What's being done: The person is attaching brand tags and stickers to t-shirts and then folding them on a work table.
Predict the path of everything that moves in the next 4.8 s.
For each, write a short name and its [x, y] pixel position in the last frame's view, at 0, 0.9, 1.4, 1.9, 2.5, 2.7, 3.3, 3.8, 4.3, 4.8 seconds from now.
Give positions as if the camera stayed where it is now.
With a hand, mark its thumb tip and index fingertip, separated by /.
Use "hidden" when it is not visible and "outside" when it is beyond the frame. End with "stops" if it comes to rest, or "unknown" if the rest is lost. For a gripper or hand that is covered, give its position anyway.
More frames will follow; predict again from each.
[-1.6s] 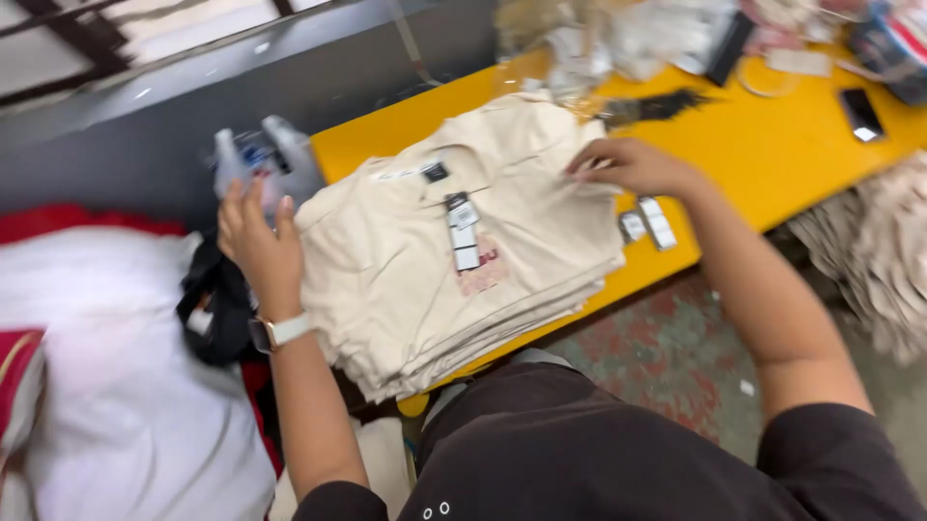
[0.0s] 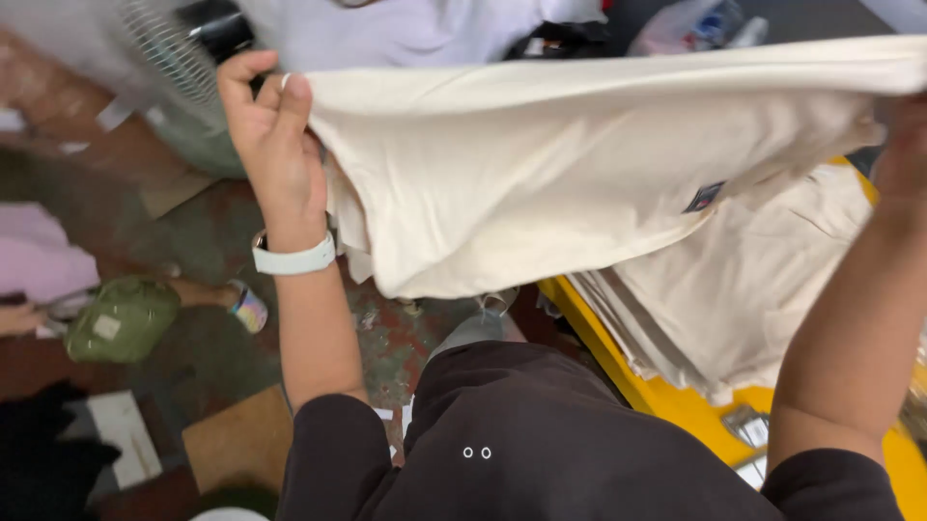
cream FUBU t-shirt: [565, 166] [401, 263] [339, 155] [363, 144] [148, 302] [248, 201] [359, 191] [364, 166] [379, 184] [407, 228]
left hand: [297, 77]/[269, 65] [242, 283]/[223, 280] [122, 190]/[88, 187] [254, 252]/[262, 240] [169, 231]/[176, 205] [129, 176]/[130, 152] [127, 96]/[110, 84] [157, 224]/[150, 203] [167, 215]/[157, 202] [231, 250]/[235, 240]
right hand: outside [497, 186]/[494, 175] [466, 47]/[468, 36] [500, 140]/[494, 143] [464, 251]/[455, 249] [457, 253]/[453, 252] [448, 171]/[445, 171] [473, 71]/[467, 57] [482, 108]/[463, 81] [494, 147]/[483, 128]

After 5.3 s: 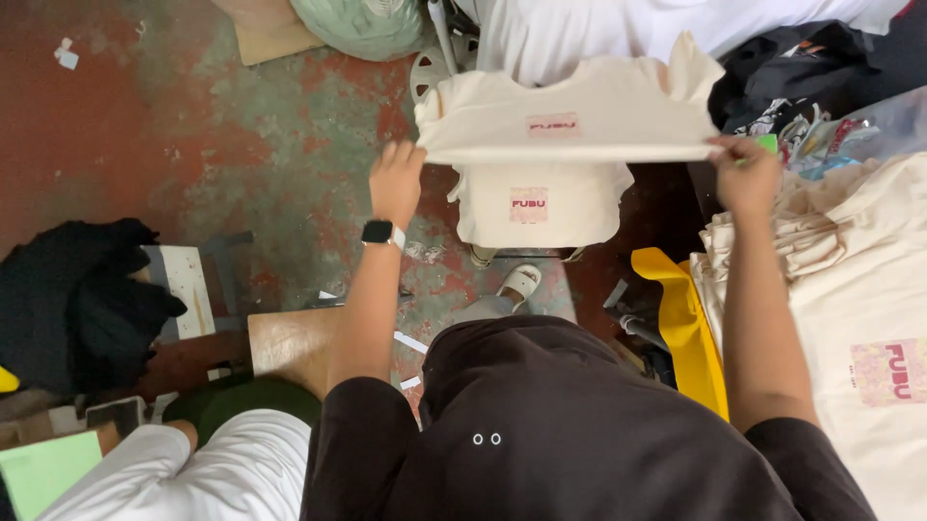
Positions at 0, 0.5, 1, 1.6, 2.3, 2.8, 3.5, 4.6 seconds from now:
cream FUBU t-shirt: [562, 116] [557, 159] stops
left hand: [410, 166]/[421, 160] [473, 272]/[470, 264] [904, 292]/outside outside outside outside outside outside
right hand: [711, 154]/[707, 140] [588, 324]/[593, 316] [884, 413]/outside outside outside outside outside outside

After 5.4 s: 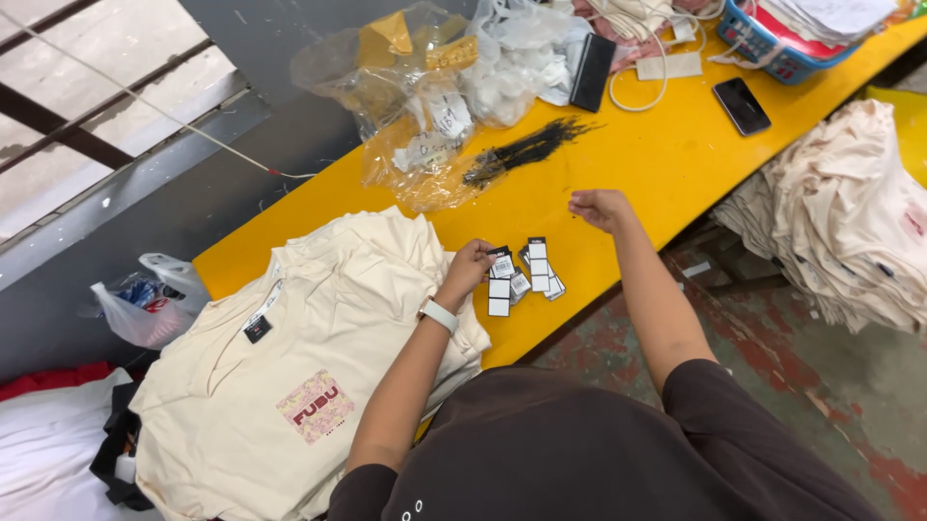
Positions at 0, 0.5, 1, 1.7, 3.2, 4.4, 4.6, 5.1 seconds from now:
small barcode tag: [501, 263] [534, 282] [584, 358] [525, 388] [448, 323] [499, 423] [500, 416] [506, 429]
long black and white hang tag: [498, 291] [522, 303] [568, 378] [518, 415] [445, 351] [500, 435] [501, 425] [508, 443]
black string tag fastener: [571, 207] [543, 249] [664, 269] [541, 379] hidden [539, 365] stops
left hand: [496, 258]/[497, 252] [532, 269]/[535, 263] [581, 343]/[585, 342] [513, 375]/[511, 361] [439, 318]/[438, 303] [493, 425]/[497, 421] [495, 416]/[498, 412] [499, 423]/[501, 415]
right hand: [574, 199]/[573, 193] [542, 247]/[542, 243] [670, 264]/[674, 266] [540, 381]/[540, 377] [642, 415]/[643, 411] [538, 364]/[545, 364] [538, 364]/[535, 366] [533, 357]/[533, 357]

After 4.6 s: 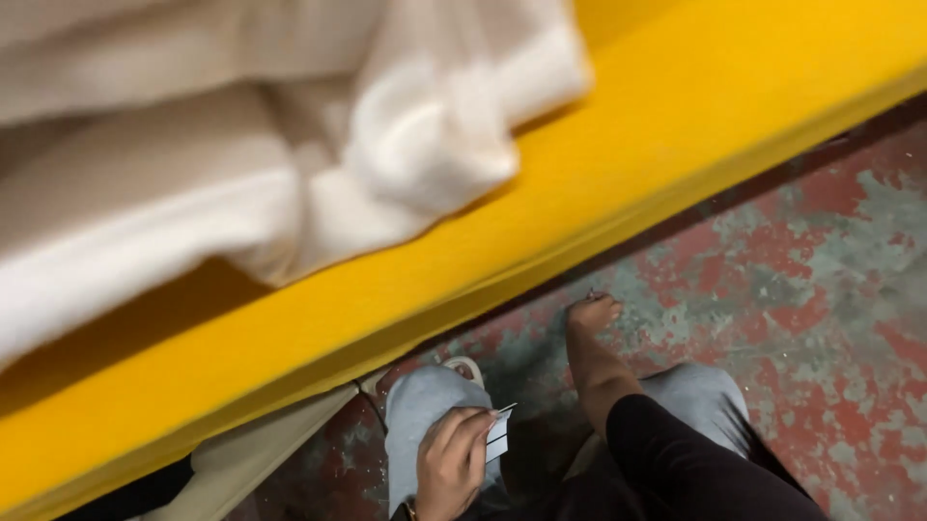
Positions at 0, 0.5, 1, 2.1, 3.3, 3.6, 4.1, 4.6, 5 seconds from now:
small barcode tag: [498, 424] [495, 513] hidden hidden hidden hidden hidden hidden hidden
long black and white hang tag: [497, 441] outside hidden hidden hidden hidden hidden hidden hidden
black string tag fastener: [592, 292] [616, 311] hidden hidden hidden hidden hidden hidden hidden
left hand: [485, 421]/[496, 413] [478, 488]/[487, 469] unknown
right hand: [600, 296]/[594, 298] [616, 302]/[616, 301] unknown

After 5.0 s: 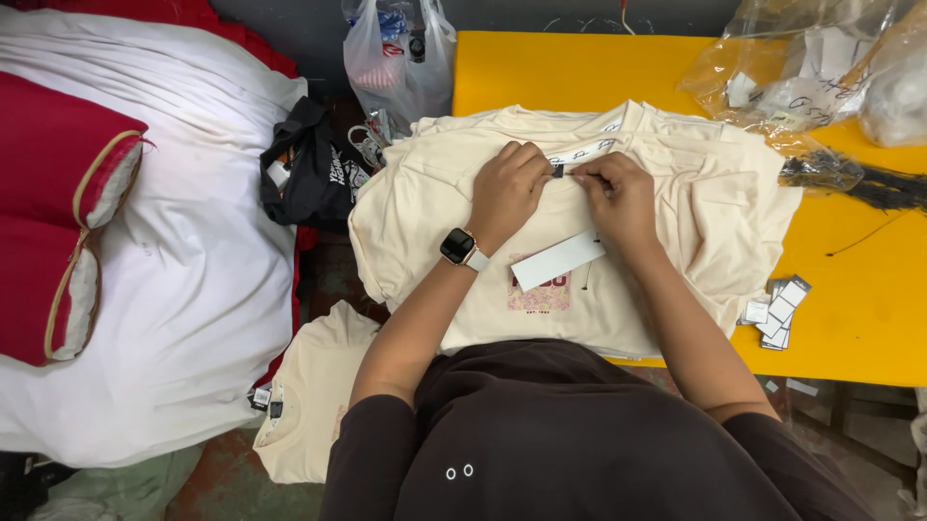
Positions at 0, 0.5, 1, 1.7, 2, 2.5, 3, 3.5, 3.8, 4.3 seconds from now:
cream FUBU t-shirt: [565, 232] [565, 232] [565, 232] [565, 232] [565, 232] [565, 232] [565, 232] [565, 232] [565, 232] [559, 251]
small barcode tag: hidden hidden hidden [592, 238] [599, 241] [571, 229] [546, 222] [550, 232] [560, 221] [560, 221]
long black and white hang tag: [558, 260] [558, 260] [565, 248] [555, 240] [563, 227] [530, 252] [515, 248] [521, 250] [533, 240] [533, 240]
black string tag fastener: [587, 217] [583, 202] [585, 215] [570, 186] [571, 185] [548, 184] [533, 187] [535, 191] [531, 182] [531, 182]
left hand: [547, 174]/[547, 176] [549, 177]/[549, 177] [546, 239]/[552, 213] [538, 232]/[547, 223] [576, 240]/[580, 247] [556, 238]/[555, 232] [517, 196]/[529, 192] [523, 196]/[531, 192] [493, 170]/[500, 155] [382, 307]/[380, 307]
right hand: [578, 173]/[577, 171] [571, 183]/[575, 152] [567, 188]/[570, 161] [530, 163]/[529, 156] [522, 163]/[524, 157] [535, 170]/[533, 163] [538, 179]/[538, 180] [534, 186]/[538, 191] [593, 191]/[585, 171] [705, 328]/[729, 337]

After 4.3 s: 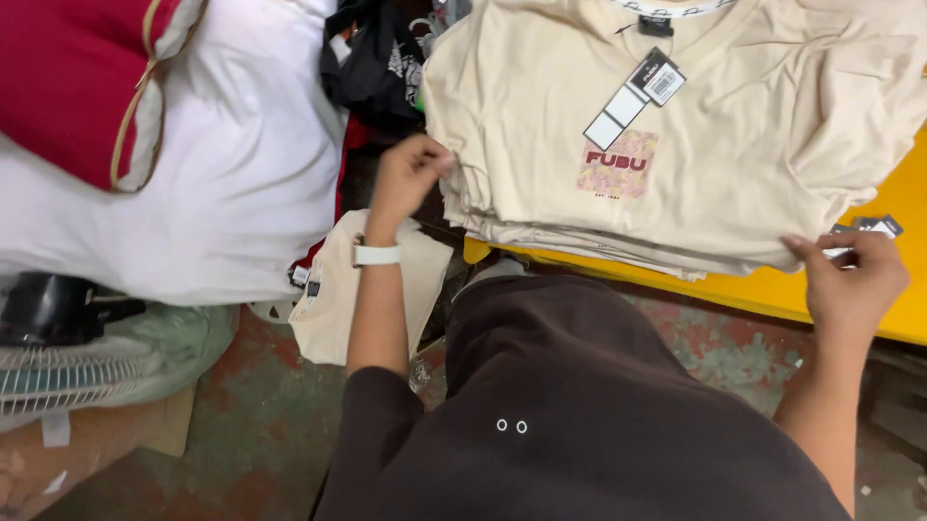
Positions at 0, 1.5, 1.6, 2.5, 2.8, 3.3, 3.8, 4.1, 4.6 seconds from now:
cream FUBU t-shirt: [645, 130] [410, 159] [392, 154] [417, 377] [344, 304] [365, 280] stops
right hand: [791, 232]/[818, 242] [623, 25]/[625, 20] [609, 69]/[607, 66] [461, 247]/[447, 256] [371, 181]/[345, 191] [498, 260]/[479, 248] [618, 354]/[613, 335] [664, 254]/[665, 221] [861, 218]/[882, 218]

